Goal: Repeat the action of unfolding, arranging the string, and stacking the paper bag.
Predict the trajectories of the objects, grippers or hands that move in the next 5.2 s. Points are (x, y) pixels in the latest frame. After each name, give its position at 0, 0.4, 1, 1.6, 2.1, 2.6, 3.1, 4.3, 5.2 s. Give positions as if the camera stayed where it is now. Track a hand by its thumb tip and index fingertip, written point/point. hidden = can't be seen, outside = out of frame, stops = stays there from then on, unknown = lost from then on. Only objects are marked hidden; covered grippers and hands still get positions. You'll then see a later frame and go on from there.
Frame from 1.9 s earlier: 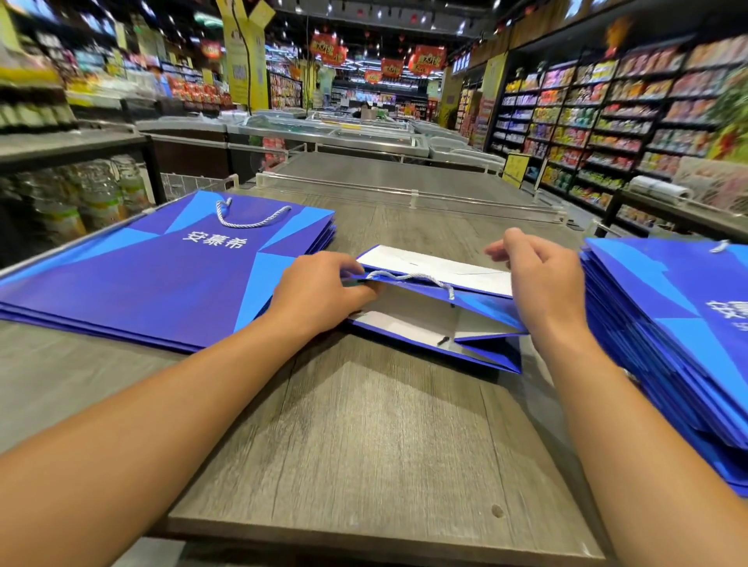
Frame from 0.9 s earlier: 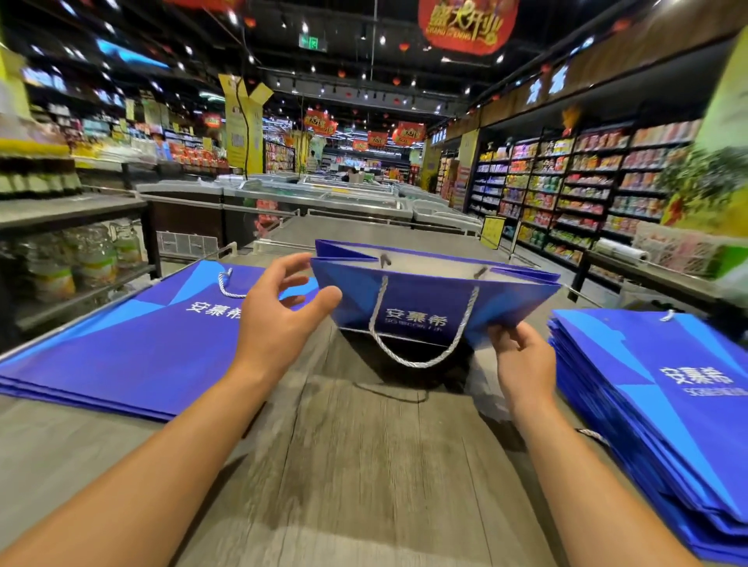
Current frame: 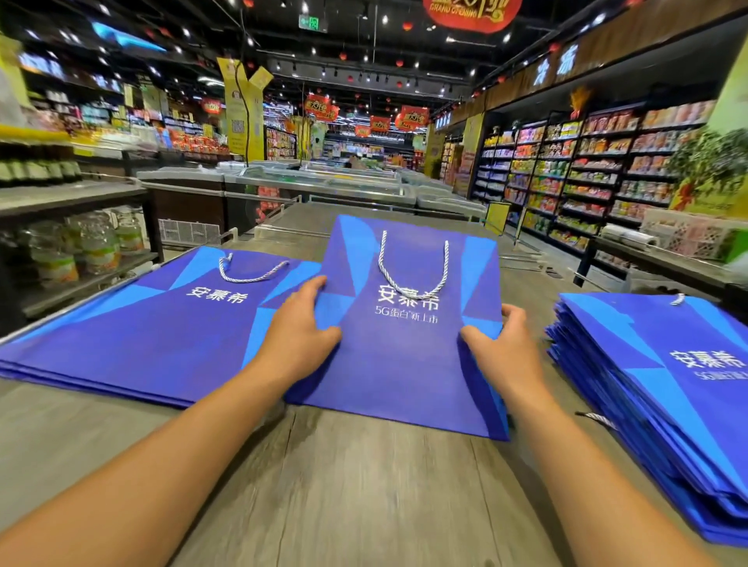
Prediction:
blue paper bag with rope handles: (406, 327) (407, 372) (408, 369) (405, 365) (412, 359) (398, 287) (216, 285) (200, 315) (203, 311)
blue paper bag with rope handles: (684, 365) (684, 365) (684, 365) (684, 365) (684, 365) (684, 365) (684, 365) hidden outside
left hand: (338, 329)/(325, 278) (370, 373)/(354, 338) (392, 387)/(370, 342) (381, 381)/(356, 337) (386, 375)/(369, 321) (342, 315)/(309, 267) (144, 297)/(128, 271) (176, 339)/(161, 317) (529, 395)/(498, 346)
right hand: (466, 329)/(489, 309) (450, 363)/(473, 337) (410, 376)/(416, 348) (459, 350)/(470, 327) (471, 356)/(480, 343) (453, 310)/(466, 284) (253, 297)/(305, 270) (258, 336)/(292, 320) (633, 420)/(679, 383)

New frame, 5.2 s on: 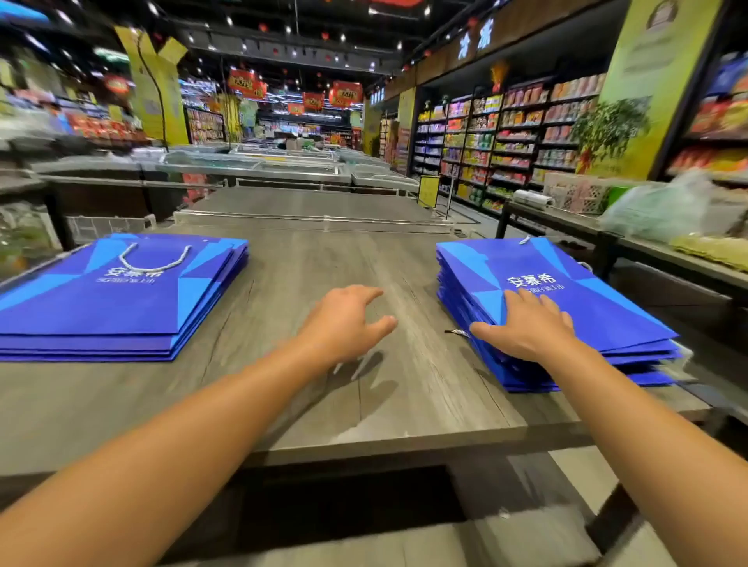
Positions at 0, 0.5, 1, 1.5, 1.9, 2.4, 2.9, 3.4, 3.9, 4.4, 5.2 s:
blue paper bag with rope handles: (543, 286) (513, 292) (412, 261) (302, 281) (297, 315) (309, 314) (296, 302) (295, 303) (286, 303) (301, 303) (295, 301)
left hand: (394, 315)/(377, 285) (384, 262)/(373, 273) (327, 247)/(330, 243) (305, 310)/(303, 286) (273, 348)/(272, 361) (229, 317)/(226, 320) (276, 269)/(284, 259) (266, 295)/(274, 284) (267, 296)/(271, 297) (308, 341)/(313, 324) (300, 318)/(298, 320)
right hand: (469, 323)/(506, 296) (485, 359)/(473, 315) (457, 332)/(436, 305) (361, 285)/(356, 303) (376, 332)/(372, 321) (342, 325)/(340, 315) (342, 301)/(333, 300) (313, 305)/(300, 305) (289, 316)/(285, 316) (329, 304)/(322, 302) (333, 312)/(326, 316)

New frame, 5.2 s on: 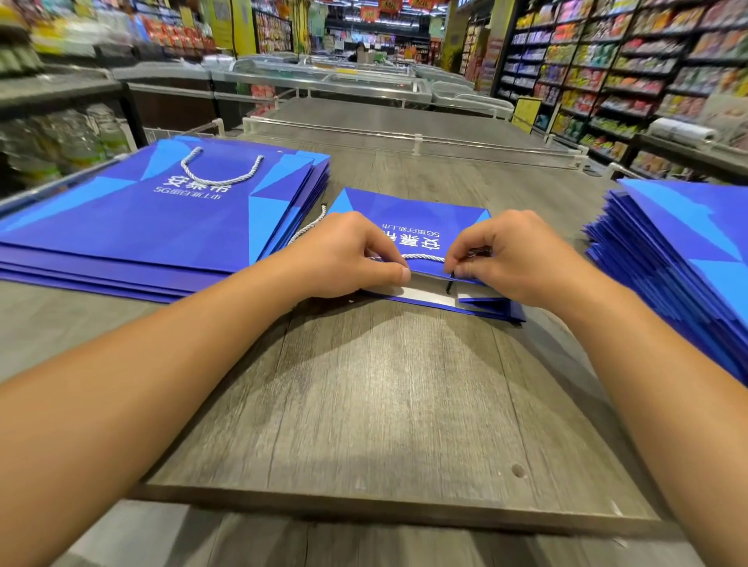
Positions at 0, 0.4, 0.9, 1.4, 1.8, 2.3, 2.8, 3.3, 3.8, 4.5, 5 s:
blue paper bag with rope handles: (415, 248) (408, 235) (403, 221) (407, 222) (410, 222) (424, 217) (430, 245) (473, 286) (461, 297) (479, 294) (432, 239)
left hand: (413, 273)/(408, 274) (395, 243)/(395, 245) (430, 231)/(417, 235) (413, 236)/(404, 248) (414, 237)/(402, 249) (411, 259)/(402, 267) (414, 263)/(366, 267) (420, 292)/(393, 253) (416, 302)/(401, 243) (419, 300)/(404, 250) (407, 269)/(383, 231)
right hand: (455, 268)/(449, 274) (453, 245)/(433, 244) (448, 221)/(448, 247) (449, 225)/(450, 252) (457, 220)/(458, 243) (471, 221)/(461, 239) (438, 255)/(456, 282) (427, 277)/(433, 274) (451, 224)/(450, 218) (463, 243)/(452, 234) (485, 254)/(514, 251)

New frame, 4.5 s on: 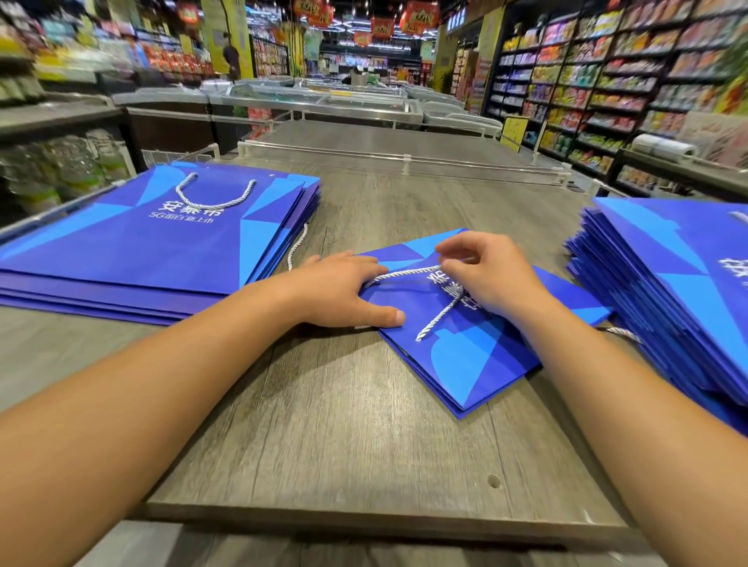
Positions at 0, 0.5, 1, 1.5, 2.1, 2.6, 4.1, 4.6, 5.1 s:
blue paper bag with rope handles: (462, 310) (417, 257) (428, 241) (445, 192) (414, 90) (394, 232) (402, 241) (392, 248) (414, 256)
left hand: (403, 317)/(389, 268) (391, 286)/(369, 250) (396, 283)/(372, 220) (396, 215)/(411, 196) (328, 145)/(343, 135) (366, 212)/(371, 213) (363, 274)/(363, 257) (384, 284)/(367, 275) (386, 299)/(389, 282)
right hand: (446, 261)/(435, 252) (467, 270)/(497, 267) (495, 241)/(499, 241) (488, 173)/(502, 136) (418, 226)/(458, 161) (423, 255)/(432, 237) (452, 270)/(437, 260) (417, 266)/(413, 269) (412, 269)/(399, 272)

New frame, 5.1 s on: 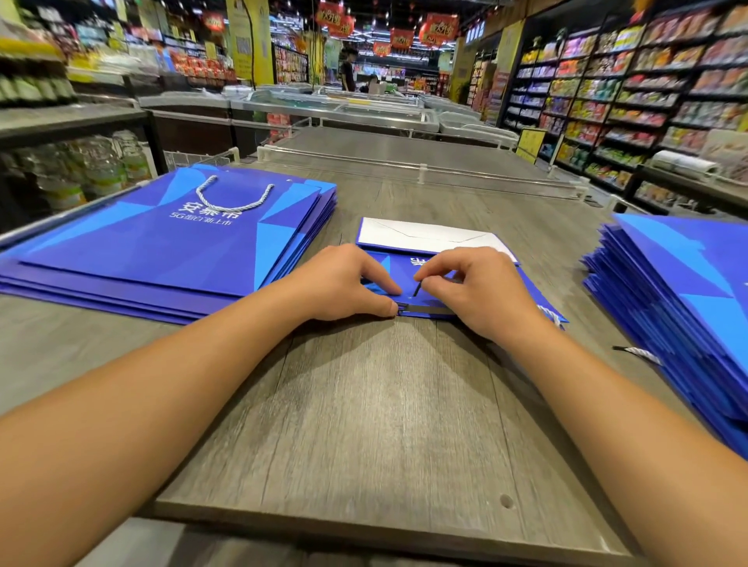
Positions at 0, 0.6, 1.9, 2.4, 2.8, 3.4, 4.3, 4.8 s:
blue paper bag with rope handles: (430, 267) (434, 268) (435, 268) (448, 269) (449, 295) (451, 292) (454, 305) (470, 319)
left hand: (400, 308)/(404, 291) (404, 303)/(409, 295) (410, 264)/(397, 262) (397, 264)/(389, 269) (404, 277)/(387, 262) (412, 301)/(393, 277) (393, 328)/(399, 288) (428, 337)/(403, 281)
right hand: (427, 280)/(414, 281) (421, 280)/(407, 282) (425, 266)/(429, 296) (431, 254)/(425, 263) (424, 283)/(420, 281) (424, 325)/(442, 316) (470, 270)/(465, 267) (438, 282)/(445, 294)

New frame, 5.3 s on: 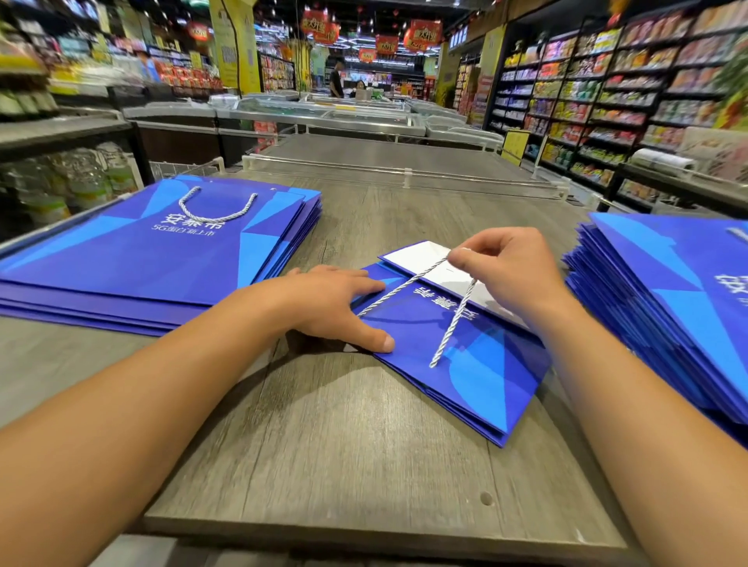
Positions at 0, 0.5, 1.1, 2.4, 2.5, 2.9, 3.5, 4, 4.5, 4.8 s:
blue paper bag with rope handles: (446, 331) (445, 323) (412, 277) (440, 181) (428, 172) (414, 236) (406, 298) (415, 301) (417, 288) (424, 287)
left hand: (395, 348)/(384, 282) (389, 334)/(374, 279) (384, 275)/(351, 246) (332, 196)/(342, 197) (315, 175)/(326, 192) (333, 230)/(318, 166) (395, 308)/(390, 272) (394, 310)/(366, 269) (393, 303)/(360, 256) (397, 302)/(370, 231)
right hand: (447, 252)/(452, 259) (437, 285)/(448, 289) (461, 286)/(479, 267) (568, 164)/(537, 198) (519, 200)/(511, 201) (481, 235)/(523, 207) (403, 299)/(398, 273) (458, 293)/(473, 275) (477, 276)/(509, 225) (484, 271)/(523, 250)

